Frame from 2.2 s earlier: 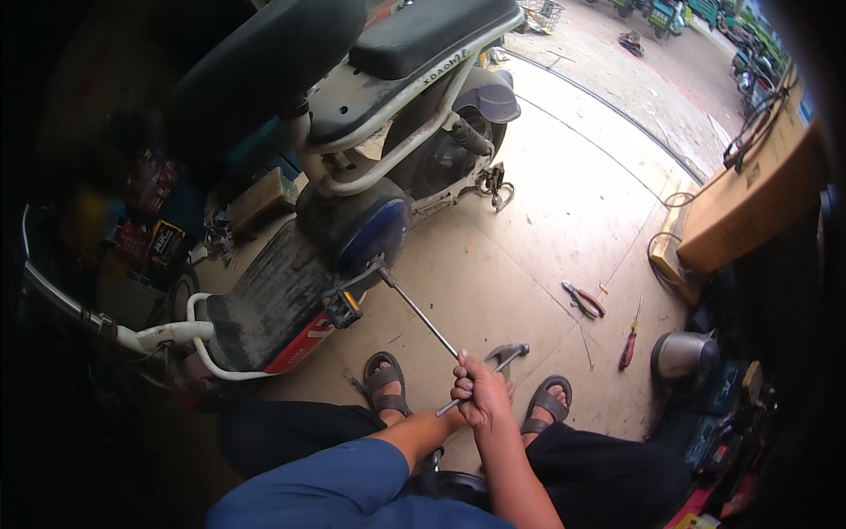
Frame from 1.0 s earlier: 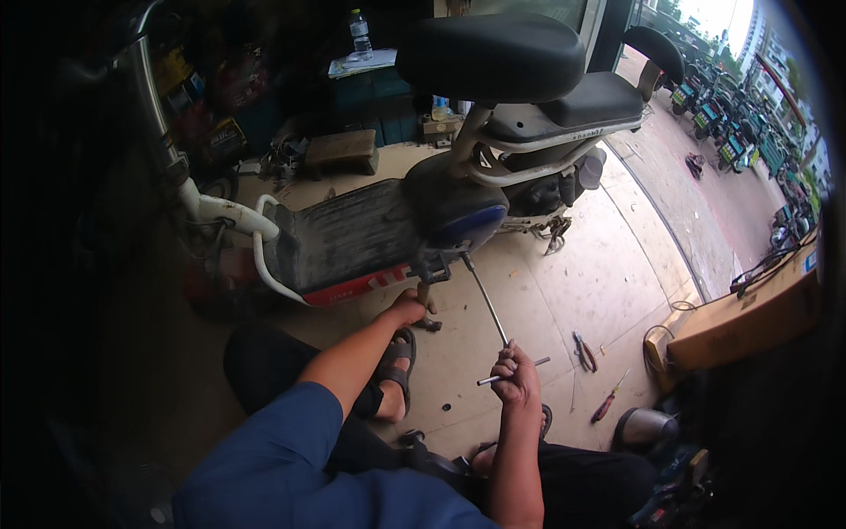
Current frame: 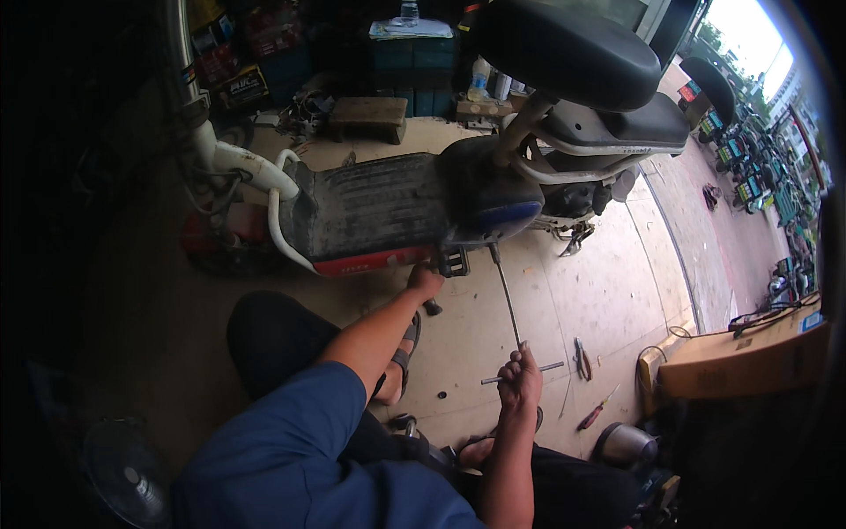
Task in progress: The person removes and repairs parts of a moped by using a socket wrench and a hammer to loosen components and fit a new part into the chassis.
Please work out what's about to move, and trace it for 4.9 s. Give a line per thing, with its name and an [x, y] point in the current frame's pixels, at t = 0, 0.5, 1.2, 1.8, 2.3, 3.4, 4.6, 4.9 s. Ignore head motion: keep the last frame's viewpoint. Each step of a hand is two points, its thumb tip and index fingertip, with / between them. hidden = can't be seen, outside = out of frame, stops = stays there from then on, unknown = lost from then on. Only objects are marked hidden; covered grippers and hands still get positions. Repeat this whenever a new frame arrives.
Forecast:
T-handle socket wrench: [509, 302] [504, 302] [499, 303] [492, 302] [489, 299] [494, 305] [498, 310] [487, 305]
claw hammer: [428, 295] [431, 293] [435, 278] stops
left hand: [440, 275]/[437, 269] [441, 271]/[441, 266] [480, 377]/[480, 370] [470, 370]/[469, 365] [467, 365]/[467, 363] [491, 378]/[479, 381] [503, 299]/[504, 301] [497, 295]/[498, 300]
right hand: [528, 343]/[524, 348] [520, 341]/[516, 348] [511, 344]/[503, 350] [539, 351]/[530, 342] [535, 346]/[524, 334] [548, 355]/[539, 367] [491, 371]/[487, 361] [506, 370]/[494, 366]

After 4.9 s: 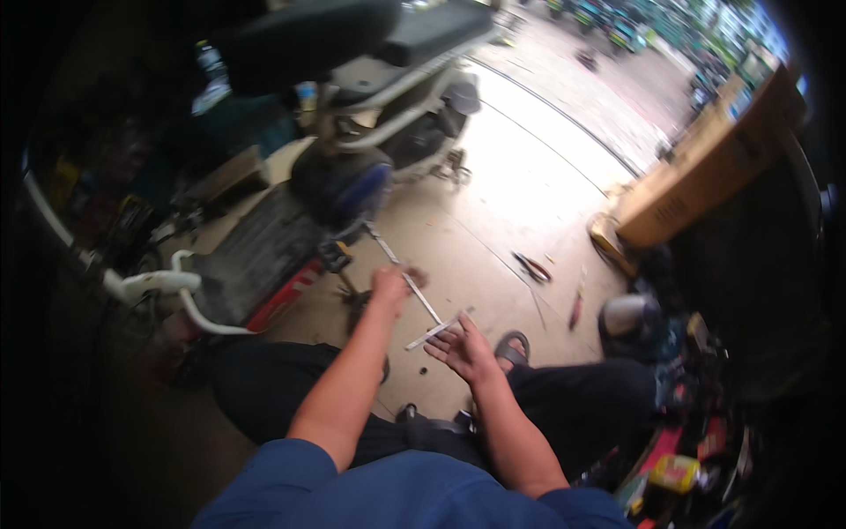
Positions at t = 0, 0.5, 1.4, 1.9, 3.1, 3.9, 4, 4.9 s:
T-handle socket wrench: [404, 275] [416, 268] [419, 262] [422, 262] [416, 265] [440, 267] [446, 275] [488, 280]
left hand: [407, 261]/[411, 265] [420, 252]/[426, 257] [420, 248]/[430, 252] [417, 241]/[428, 245] [415, 245]/[420, 247] [380, 226]/[382, 219] [370, 227]/[374, 223] [335, 214]/[334, 212]
right hand: [454, 321]/[446, 323] [447, 304]/[450, 303] [439, 289]/[440, 291] [434, 290]/[438, 299] [434, 285]/[436, 289] [446, 287]/[453, 291] [455, 293]/[461, 298] [580, 338]/[580, 338]

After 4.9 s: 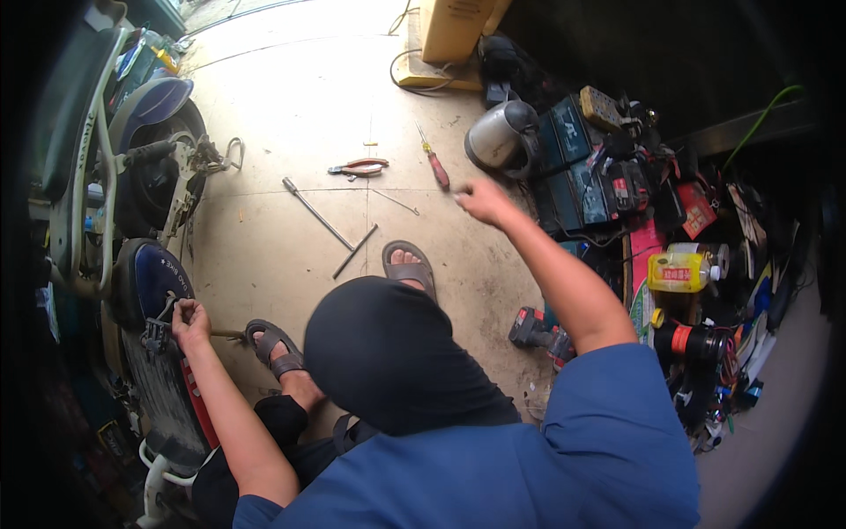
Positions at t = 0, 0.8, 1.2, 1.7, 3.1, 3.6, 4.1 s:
claw hammer: [230, 333] [230, 333] [230, 333] [230, 333] [299, 359] [315, 321] [217, 317]
pedal with crank arm: [157, 331] [157, 331] [157, 331] [157, 331] [224, 320] [233, 282] [235, 270]
small metal nut: [177, 302] [239, 359] [187, 482] [176, 462] hidden hidden hidden
left hand: [175, 299]/[174, 298] [231, 363]/[239, 361] [189, 488]/[185, 481] [176, 463]/[164, 451] [229, 310]/[242, 316] [240, 278]/[254, 289] [243, 277]/[253, 284]
right hand: [456, 201]/[458, 197] [462, 307]/[466, 304] [375, 225]/[379, 221] [224, 313]/[227, 274] [307, 366]/[308, 362] [328, 336]/[342, 338] [220, 343]/[233, 340]

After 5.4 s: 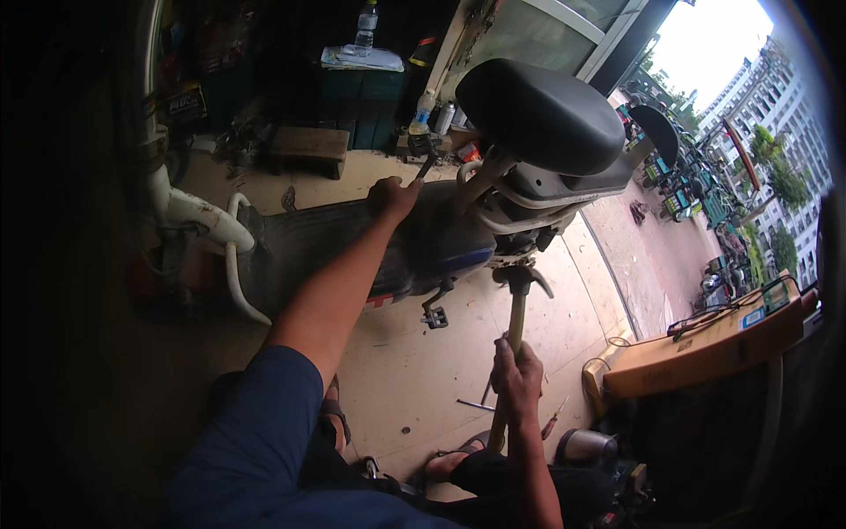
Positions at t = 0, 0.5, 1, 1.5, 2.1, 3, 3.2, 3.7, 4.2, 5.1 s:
claw hammer: [513, 337] [475, 324] [459, 307] [473, 328] [511, 305] [526, 304] [568, 308] [466, 313] [484, 334] [480, 325]
left hand: [422, 183]/[402, 185] [433, 173]/[422, 188] [429, 170]/[427, 178] stops
right hand: [504, 345]/[498, 355] [469, 358]/[466, 369] [465, 339]/[467, 354] [472, 351]/[473, 363] [517, 333]/[512, 346] [527, 333]/[522, 347] [540, 329]/[533, 337] [482, 333]/[484, 342] [480, 351]/[485, 360] [481, 338]/[479, 354]

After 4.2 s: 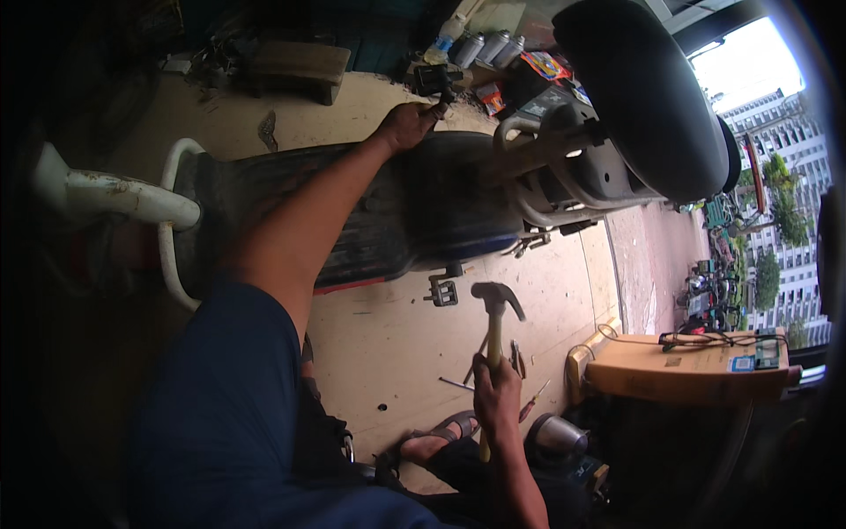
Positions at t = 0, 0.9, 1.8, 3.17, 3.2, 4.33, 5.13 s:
claw hammer: [493, 349] [490, 335] [508, 379] [382, 401] stops
pedal with crank arm: [443, 288] [443, 288] [443, 288] [463, 346] [472, 348] [370, 427] [388, 389]
left hand: [438, 107]/[429, 119] [440, 104]/[430, 117] [441, 107]/[431, 117] [408, 121]/[406, 119] [427, 147]/[422, 145] [404, 443]/[399, 450] [428, 420]/[451, 388]
right hand: [480, 356]/[483, 363] [484, 342]/[478, 357] [490, 376]/[480, 387] [469, 337]/[463, 336] [476, 340]/[468, 337] [386, 398]/[386, 392] [444, 367]/[447, 361]

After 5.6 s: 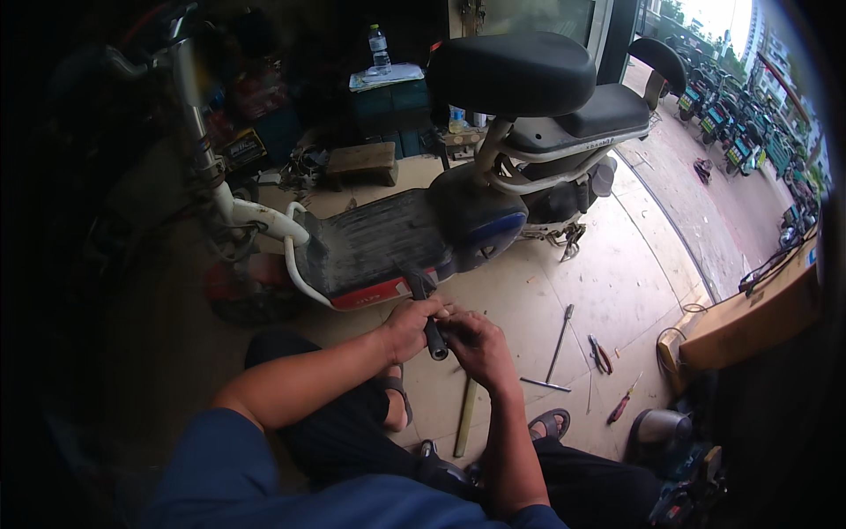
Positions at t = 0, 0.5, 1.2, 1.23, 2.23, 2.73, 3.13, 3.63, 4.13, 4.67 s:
pedal with crank arm: [427, 311] [423, 242] [443, 157] [445, 157] [433, 161] stops
small metal nut: [443, 321] [482, 314] [502, 274] [501, 272] [490, 262] stops
left hand: [442, 311]/[457, 302] [438, 230]/[438, 228] [454, 162]/[447, 162] [455, 162]/[448, 162] [447, 162]/[446, 167] stops
right hand: [450, 335]/[448, 319] [484, 315]/[486, 309] [502, 274]/[511, 271] [501, 272]/[509, 270] [493, 263]/[494, 266] [493, 260]/[487, 270] [496, 256]/[481, 275] stops

